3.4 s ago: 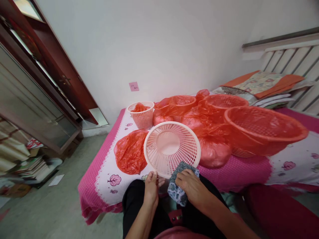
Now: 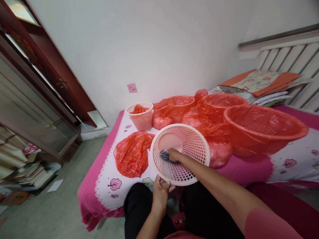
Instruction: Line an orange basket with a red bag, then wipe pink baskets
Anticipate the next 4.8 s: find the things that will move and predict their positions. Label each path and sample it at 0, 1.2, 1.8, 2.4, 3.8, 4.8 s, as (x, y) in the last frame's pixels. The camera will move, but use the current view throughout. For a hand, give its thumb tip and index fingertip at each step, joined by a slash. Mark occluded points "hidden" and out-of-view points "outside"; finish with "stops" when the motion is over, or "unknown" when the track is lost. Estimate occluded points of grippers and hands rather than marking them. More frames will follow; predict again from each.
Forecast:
pink perforated plastic basket: (179, 154) (177, 152) (177, 151) (176, 149) (171, 150) (179, 156)
blue-grey cleaning cloth: hidden (167, 168) (173, 176) (179, 179) (177, 179) (171, 146)
left hand: (173, 179)/(167, 174) (171, 178)/(167, 172) (171, 181)/(166, 174) (167, 173)/(162, 171) (169, 175)/(167, 177) (172, 179)/(171, 177)

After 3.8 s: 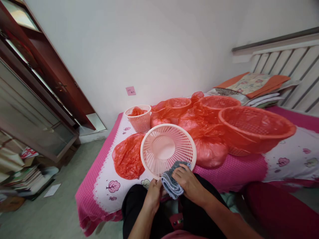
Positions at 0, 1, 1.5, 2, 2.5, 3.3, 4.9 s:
pink perforated plastic basket: (168, 151) (176, 156) (179, 160) (180, 160) (175, 157) (172, 153) (179, 157)
blue-grey cleaning cloth: (174, 179) (168, 147) (167, 152) (165, 157) (163, 161) (162, 174) (181, 162)
left hand: (167, 176)/(164, 178) (169, 179)/(169, 178) (170, 181)/(169, 179) (170, 181)/(169, 179) (168, 180)/(168, 178) (167, 180)/(167, 177) (163, 173)/(161, 169)
right hand: (178, 183)/(172, 182) (174, 152)/(170, 149) unknown

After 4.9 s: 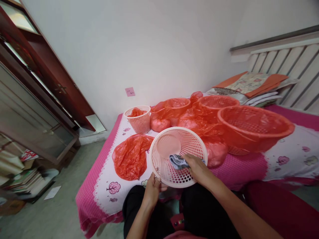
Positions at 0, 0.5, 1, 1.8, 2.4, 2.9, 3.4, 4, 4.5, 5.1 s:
pink perforated plastic basket: (178, 157) (180, 160) (181, 162) (178, 159) (178, 157) (171, 152) (170, 143) (166, 137) (168, 139) (170, 150)
blue-grey cleaning cloth: (180, 162) (171, 159) (165, 157) (167, 178) (185, 189) (194, 174) (182, 160) (175, 148) (178, 153) (180, 170)
left hand: (163, 174)/(160, 170) (163, 177)/(161, 172) (164, 178)/(162, 173) (162, 177)/(161, 175) (161, 175)/(156, 176) (156, 169)/(153, 172) (154, 149)/(153, 155) (149, 142)/(153, 144) unknown

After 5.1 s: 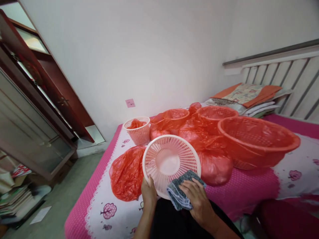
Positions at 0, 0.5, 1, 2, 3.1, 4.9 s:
pink perforated plastic basket: (171, 165) (167, 167) (161, 181) (164, 164) (168, 174) (167, 172)
blue-grey cleaning cloth: (183, 190) (178, 191) (198, 178) (181, 197) (167, 168) (164, 183)
left hand: (150, 173)/(153, 176) (147, 176)/(150, 178) (141, 186)/(138, 188) (164, 161)/(165, 160) (172, 184)/(171, 172) (173, 191)/(170, 174)
right hand: (190, 197)/(178, 186) (186, 200)/(172, 188) (196, 175)/(194, 171) (181, 190)/(176, 187) (173, 176)/(158, 167) (173, 187)/(162, 175)

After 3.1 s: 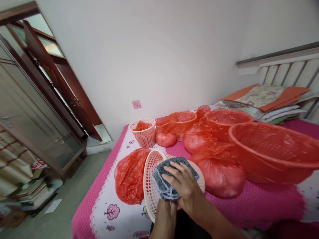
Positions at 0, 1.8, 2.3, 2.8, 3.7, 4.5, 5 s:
pink perforated plastic basket: (172, 183) (171, 180) (168, 187) (167, 185) (167, 188) (168, 191) (167, 191)
blue-grey cleaning cloth: (171, 178) (168, 192) (178, 177) (183, 168) hidden (192, 171) (185, 168)
left hand: (176, 194)/(175, 181) (177, 202)/(174, 182) (174, 200)/(173, 192) (173, 201)/(173, 196) (164, 219)/(167, 212) (147, 183)/(154, 182) (148, 186)/(157, 184)
right hand: (177, 187)/(162, 175) (177, 197)/(166, 183) (187, 182)/(176, 171) (192, 175)/(183, 163) unknown

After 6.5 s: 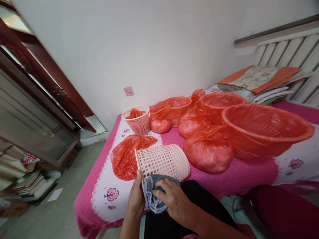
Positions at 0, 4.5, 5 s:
blue-grey cleaning cloth: (159, 193) (149, 165) (148, 166)
right hand: (163, 196)/(151, 195) (152, 177)/(148, 158) (153, 176)/(147, 161)

